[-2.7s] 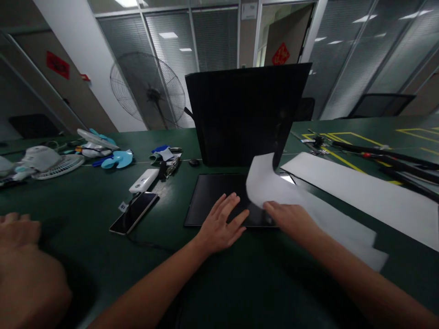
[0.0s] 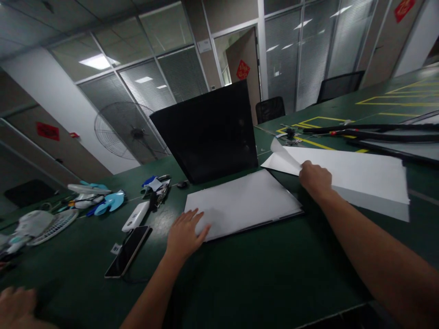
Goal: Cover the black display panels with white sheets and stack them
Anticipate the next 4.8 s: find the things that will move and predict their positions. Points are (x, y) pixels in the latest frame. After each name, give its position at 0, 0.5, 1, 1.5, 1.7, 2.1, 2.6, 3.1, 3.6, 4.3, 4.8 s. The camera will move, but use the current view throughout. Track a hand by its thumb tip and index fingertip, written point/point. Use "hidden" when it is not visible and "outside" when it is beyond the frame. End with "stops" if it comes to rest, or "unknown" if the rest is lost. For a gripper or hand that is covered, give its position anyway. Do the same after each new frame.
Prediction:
thin translucent white sheet: (340, 176) (266, 191) (240, 203) (235, 204) (235, 204) (233, 203) (240, 203) (240, 203) hidden hidden hidden
opaque white sheet: hidden (328, 169) (328, 169) (328, 169) (328, 169) (328, 169) (332, 171) (303, 190) (239, 201) (237, 204) (234, 204)
left hand: (208, 225)/(203, 214) (185, 213)/(186, 207) (192, 218)/(188, 209) (187, 217)/(189, 210) (194, 222)/(191, 208) (197, 248)/(199, 215) (198, 249)/(200, 220) (195, 247)/(199, 223) (195, 246)/(198, 220) (193, 232)/(193, 215) (194, 236)/(194, 216)
right hand: (305, 170)/(306, 168) (250, 212)/(251, 211) (240, 235)/(231, 228) (246, 232)/(237, 213) (246, 232)/(237, 215) (257, 198)/(252, 189) (295, 176)/(296, 178) (269, 189)/(271, 193) (235, 237)/(226, 231) (273, 182)/(276, 178) (271, 186)/(271, 177)

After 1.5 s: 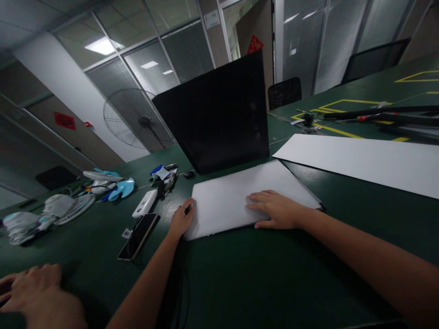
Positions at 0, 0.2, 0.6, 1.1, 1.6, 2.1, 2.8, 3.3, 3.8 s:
opaque white sheet: (357, 160) (357, 160) (357, 160) (366, 163) (330, 186) (249, 195) (246, 197) (242, 197) (240, 197)
left hand: (193, 207)/(195, 200) (200, 214)/(197, 199) (203, 239)/(205, 206) (204, 241)/(206, 211) (201, 239)/(205, 214) (201, 238)/(204, 211) (200, 223)/(199, 205) (200, 228)/(200, 207) (200, 229)/(202, 207)
right hand: (256, 228)/(245, 207) (256, 227)/(246, 208) (268, 191)/(264, 181) (314, 168)/(314, 170) (283, 182)/(285, 186) (244, 233)/(233, 225) (288, 174)/(290, 169) (285, 178)/(285, 169) (260, 216)/(250, 188)

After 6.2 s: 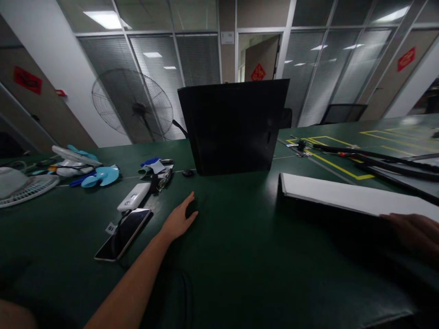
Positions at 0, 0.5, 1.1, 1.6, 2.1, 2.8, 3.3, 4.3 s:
black display panel: hidden (320, 178) (302, 223) (243, 209) (243, 204) (243, 204) (243, 204) hidden
thin translucent white sheet: hidden hidden hidden hidden hidden (314, 168) (314, 168) (317, 177)
opaque white sheet: hidden (318, 164) (320, 179) (320, 179) (320, 179) (312, 176) (274, 197) (244, 205)
left hand: (196, 212)/(192, 192) (194, 212)/(190, 193) (187, 201)/(191, 198) (199, 218)/(202, 205) (199, 211)/(201, 202) (199, 211)/(201, 202) (196, 208)/(200, 201) (196, 214)/(195, 203)

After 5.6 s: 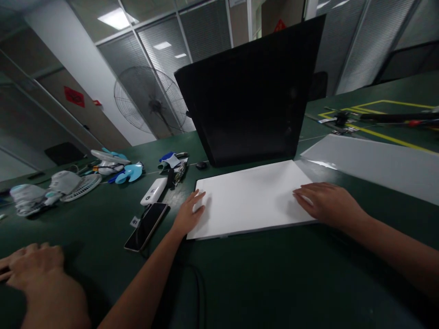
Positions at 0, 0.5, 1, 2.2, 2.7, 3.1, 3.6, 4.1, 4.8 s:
matte translucent white sheet: hidden hidden hidden (370, 167) (370, 167) (370, 167) (370, 167) (347, 178) (316, 192)
glossy translucent sheet: (370, 165) (370, 165) (426, 177) (274, 204) (266, 197) (259, 199) (254, 199) stops
right hand: (298, 198)/(294, 195) (349, 172)/(363, 165) (340, 173)/(355, 167) (289, 220)/(277, 208) (283, 232)/(265, 204) (309, 187)/(310, 182) (319, 177)/(318, 165) unknown

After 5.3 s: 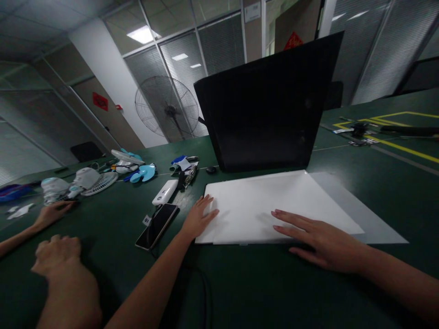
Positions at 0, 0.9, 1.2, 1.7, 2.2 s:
matte translucent white sheet: (285, 208) (262, 207) (260, 206) stops
right hand: (296, 250)/(273, 228) (318, 201)/(315, 188) (314, 210)/(309, 191) (310, 238)/(293, 218) (318, 236)/(301, 233)

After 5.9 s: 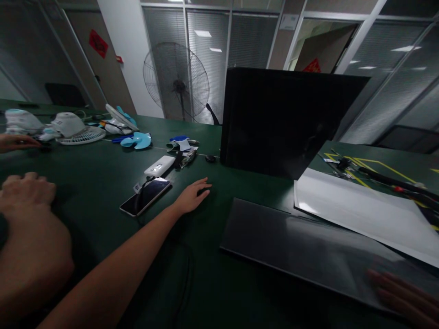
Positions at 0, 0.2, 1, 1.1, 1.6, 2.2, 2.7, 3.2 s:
black display panel: hidden (290, 238) (272, 201) stops
glossy translucent sheet: hidden hidden hidden hidden (363, 204) (354, 229) (267, 210) (263, 209)
left hand: (209, 191)/(212, 186) (203, 181)/(207, 182) (214, 198)/(217, 191) (214, 198)/(217, 191) (214, 198)/(217, 191) (213, 192)/(208, 199) (216, 204)/(217, 188) (214, 199)/(211, 190)

